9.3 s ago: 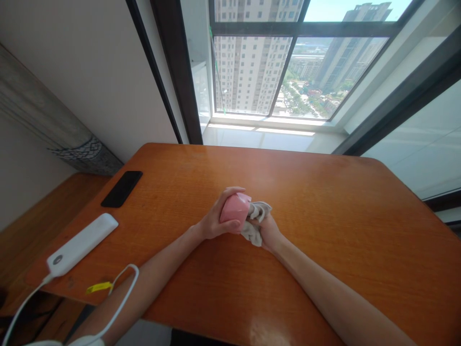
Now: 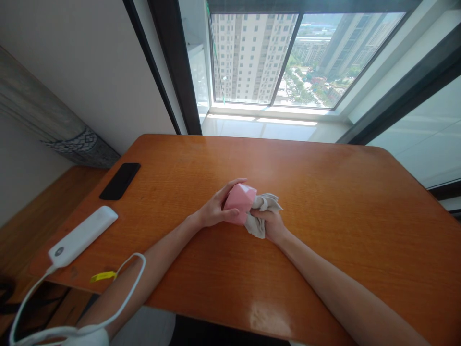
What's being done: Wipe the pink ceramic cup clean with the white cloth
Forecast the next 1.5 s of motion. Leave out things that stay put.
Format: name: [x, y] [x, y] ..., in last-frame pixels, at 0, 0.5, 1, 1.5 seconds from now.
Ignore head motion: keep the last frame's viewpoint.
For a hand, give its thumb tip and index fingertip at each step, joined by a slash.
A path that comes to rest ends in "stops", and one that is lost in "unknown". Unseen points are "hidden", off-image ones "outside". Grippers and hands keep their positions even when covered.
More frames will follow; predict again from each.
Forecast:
white cloth: [261, 213] [257, 218] [253, 223] [250, 225]
right hand: [246, 212]/[250, 210] [245, 216]/[253, 222] [242, 222]/[249, 232] [240, 222]/[244, 228]

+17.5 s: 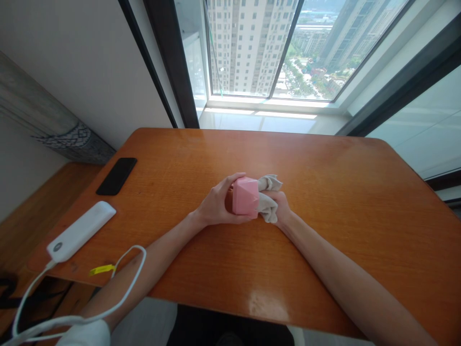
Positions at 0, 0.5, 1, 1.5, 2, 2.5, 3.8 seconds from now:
white cloth: hidden hidden [265, 200] [262, 202] [259, 209] [254, 214] [270, 194]
left hand: [250, 221]/[244, 176] [250, 229]/[246, 175] [250, 224]/[245, 179] [249, 225]/[243, 178] [244, 234]/[243, 177] [241, 229]/[245, 171] [248, 226]/[242, 171]

